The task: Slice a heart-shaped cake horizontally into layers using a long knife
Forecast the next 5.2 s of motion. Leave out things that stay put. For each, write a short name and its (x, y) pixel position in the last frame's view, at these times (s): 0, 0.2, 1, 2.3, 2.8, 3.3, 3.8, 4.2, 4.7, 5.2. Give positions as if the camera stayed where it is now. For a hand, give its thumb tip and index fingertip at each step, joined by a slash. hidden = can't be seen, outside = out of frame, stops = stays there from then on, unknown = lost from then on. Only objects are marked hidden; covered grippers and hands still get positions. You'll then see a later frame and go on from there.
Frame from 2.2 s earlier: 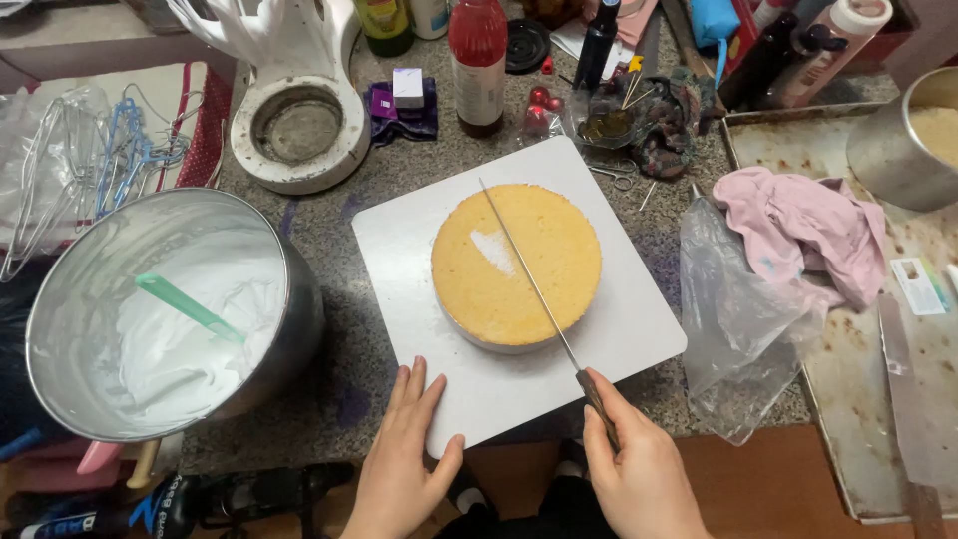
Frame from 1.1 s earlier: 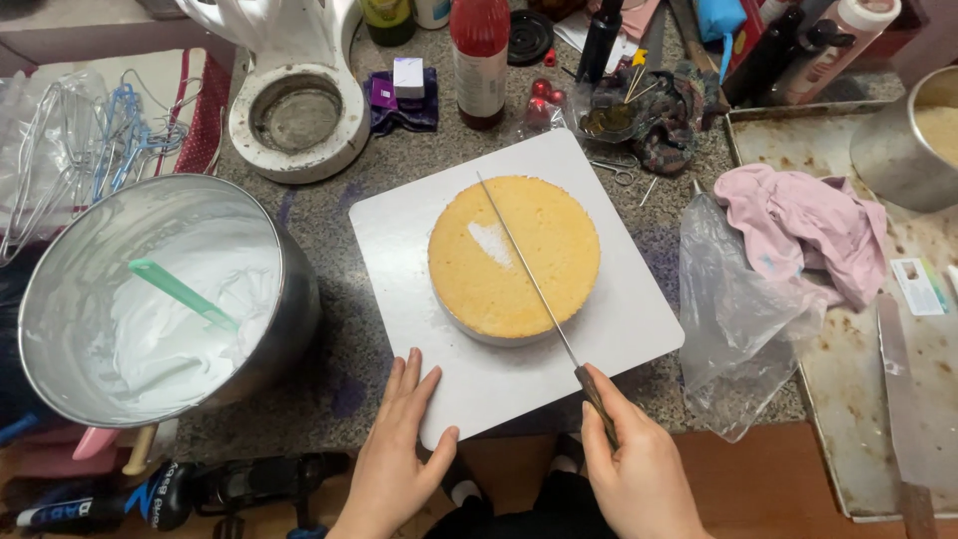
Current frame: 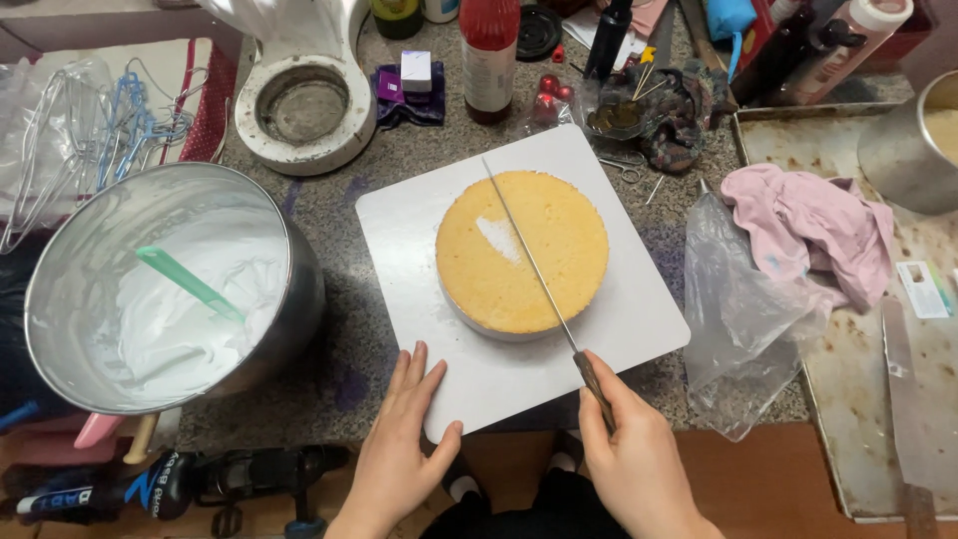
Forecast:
long serrated knife with dark handle: (551, 299) (559, 310) (571, 307) (566, 306) (561, 309) (562, 311) (562, 312) (569, 307) (581, 304) (557, 319)
left hand: (457, 426)/(443, 361) (455, 425)/(442, 361) (452, 424)/(440, 360) (466, 366)/(423, 318) (468, 369)/(424, 320) (469, 370)/(424, 320) (472, 371)/(426, 323) (476, 373)/(427, 327) (477, 402)/(447, 356) (509, 438)/(482, 377)
right hand: (586, 400)/(585, 356) (595, 412)/(592, 367) (601, 425)/(606, 378) (612, 413)/(609, 362) (602, 414)/(600, 363) (598, 417)/(596, 364) (597, 418)/(595, 361) (605, 419)/(606, 366) (612, 423)/(618, 370) (600, 426)/(599, 374)

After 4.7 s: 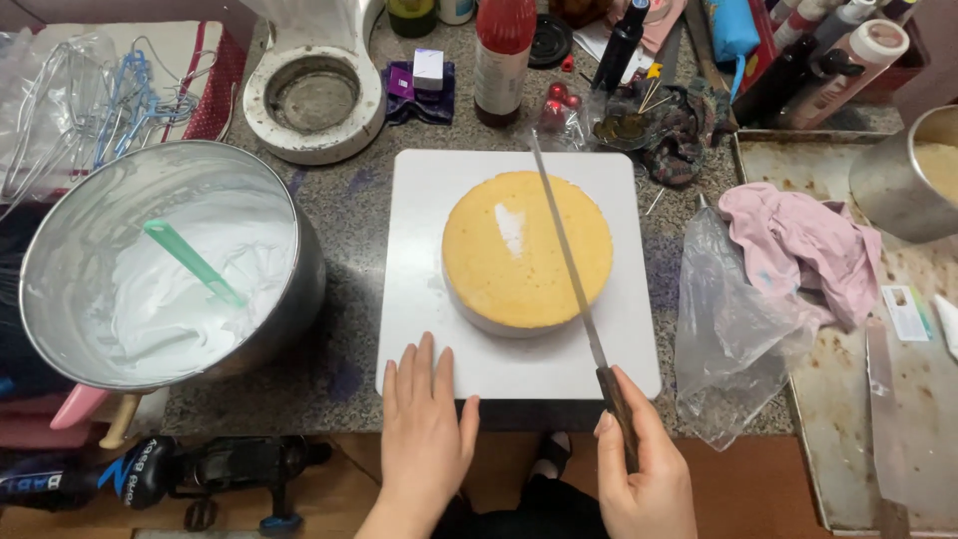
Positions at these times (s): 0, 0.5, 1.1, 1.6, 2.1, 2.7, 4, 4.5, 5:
long serrated knife with dark handle: (584, 304) (559, 317) (559, 315) (560, 316) (561, 317) (561, 317) (566, 335) (584, 327) (600, 306)
left hand: (473, 396)/(446, 349) (502, 434)/(480, 373) (478, 431)/(462, 365) (475, 430)/(461, 364) (473, 430)/(460, 365) (476, 431)/(461, 366) (477, 433)/(462, 367) (460, 426)/(449, 357) (487, 408)/(464, 364)
right hand: (609, 422)/(617, 370) (596, 425)/(597, 374) (596, 420)/(596, 370) (594, 422)/(596, 370) (597, 423)/(597, 370) (598, 422)/(597, 367) (599, 439)/(602, 390) (619, 456)/(630, 405) (645, 425)/(651, 376)

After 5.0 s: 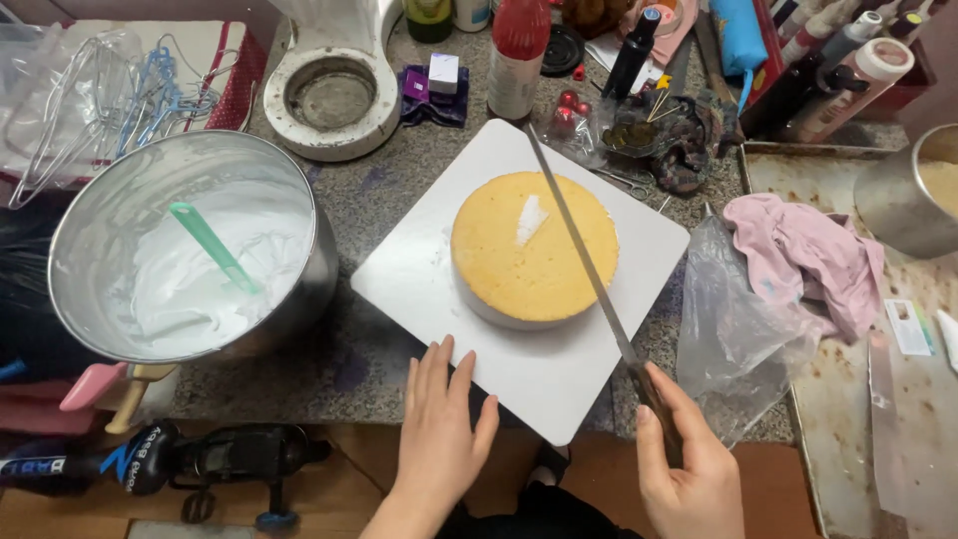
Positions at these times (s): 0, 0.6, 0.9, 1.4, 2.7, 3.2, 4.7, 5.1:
long serrated knife with dark handle: (605, 299) (582, 311) (580, 311) (571, 301) (565, 299) (592, 291) (565, 350) (567, 352)
left hand: (492, 398)/(470, 354) (480, 377)/(434, 319) (480, 377)/(435, 317) (479, 377)/(435, 318) (480, 379)/(435, 317) (477, 375)/(434, 315) (467, 354)/(437, 307) (468, 356)/(438, 308)
right hand: (646, 415)/(653, 368) (622, 411)/(622, 358) (618, 414)/(617, 361) (608, 403)/(606, 349) (598, 399)/(597, 345) (613, 394)/(628, 343) (637, 436)/(626, 390) (639, 438)/(627, 391)

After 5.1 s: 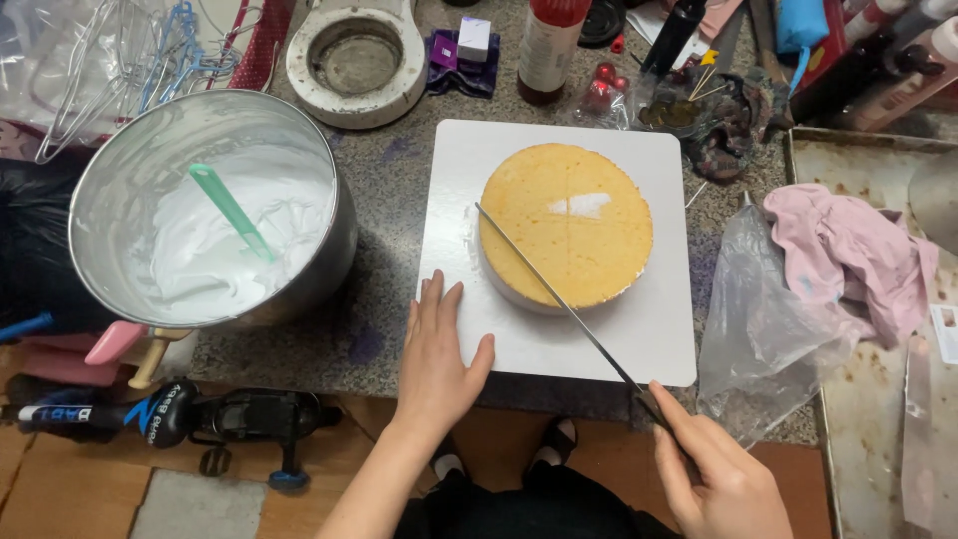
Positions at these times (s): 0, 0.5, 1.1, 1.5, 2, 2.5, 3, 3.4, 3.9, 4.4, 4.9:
long serrated knife with dark handle: (593, 340) (595, 334) (594, 334) (596, 336) (589, 325) (586, 327) (580, 326) (591, 342) (586, 341) (564, 324) (555, 316)
left hand: (487, 337)/(459, 286) (487, 336)/(457, 285) (485, 334)/(458, 284) (497, 315)/(470, 267) (529, 300)/(491, 249) stops
right hand: (663, 434)/(654, 385) (666, 431)/(660, 380) (665, 427)/(658, 380) (670, 428)/(661, 380) (660, 415)/(652, 364) (656, 422)/(648, 372) (650, 420)/(643, 372) (658, 436)/(651, 388) (647, 427)/(641, 380) (620, 402)/(614, 362) (607, 393)/(601, 353)

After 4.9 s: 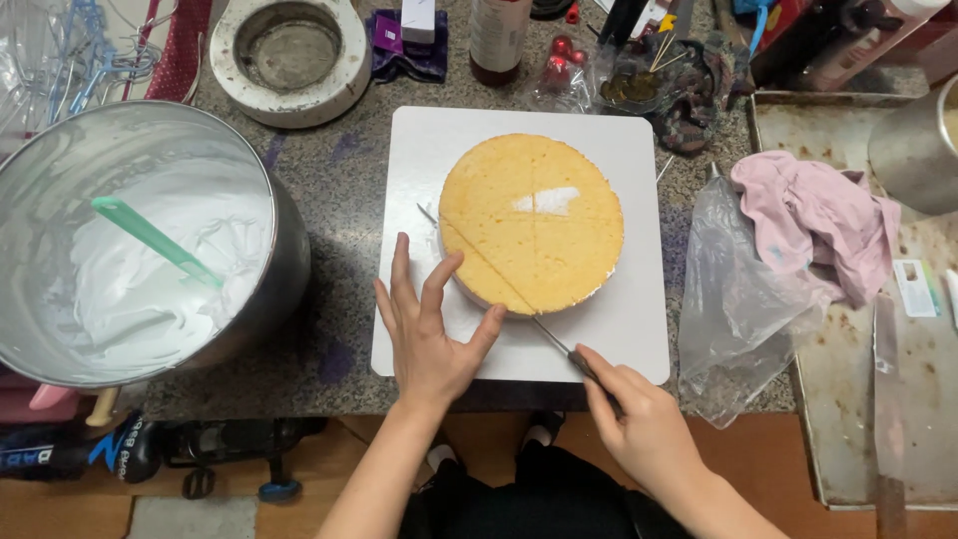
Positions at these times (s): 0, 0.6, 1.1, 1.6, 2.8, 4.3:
long serrated knife with dark handle: (530, 314) (567, 358) (600, 383) (612, 413) (554, 374) (591, 386)
curved sponge cake slice: (476, 275) (475, 279) (470, 282) (470, 286) (469, 288) (495, 328)
left hand: (501, 309)/(460, 257) (494, 314)/(452, 262) (481, 312)/(444, 271) (478, 313)/(441, 273) (478, 316)/(449, 273) (530, 362)/(479, 324)
right hand: (589, 389)/(580, 349) (647, 455)/(638, 410) (711, 499)/(694, 451) outside/(711, 510) (626, 462)/(606, 427) (685, 445)/(655, 414)

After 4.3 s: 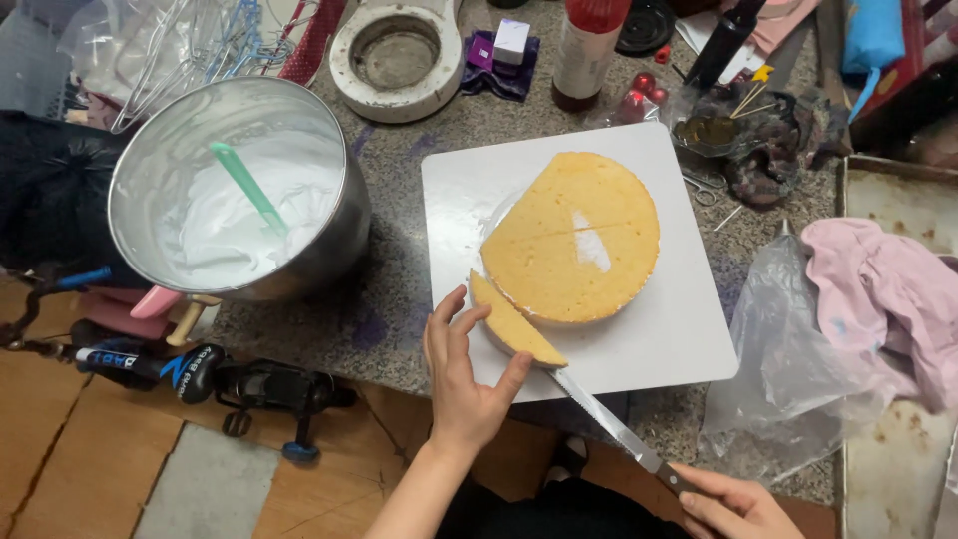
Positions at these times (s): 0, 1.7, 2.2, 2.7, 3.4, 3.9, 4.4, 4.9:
long serrated knife with dark handle: (602, 416) hidden (799, 426) (550, 349) (476, 263) (490, 234) (515, 278) (487, 291)
curved sponge cake slice: (512, 329) (506, 315) (513, 321) (539, 316) (548, 313) (549, 315) (551, 315) (523, 304)
left hand: (526, 355)/(488, 310) (520, 347)/(476, 288) (431, 334)/(407, 301) (420, 337)/(468, 329) (431, 337)/(480, 327) (436, 338)/(479, 330) (436, 336)/(480, 327) (401, 324)/(441, 307)

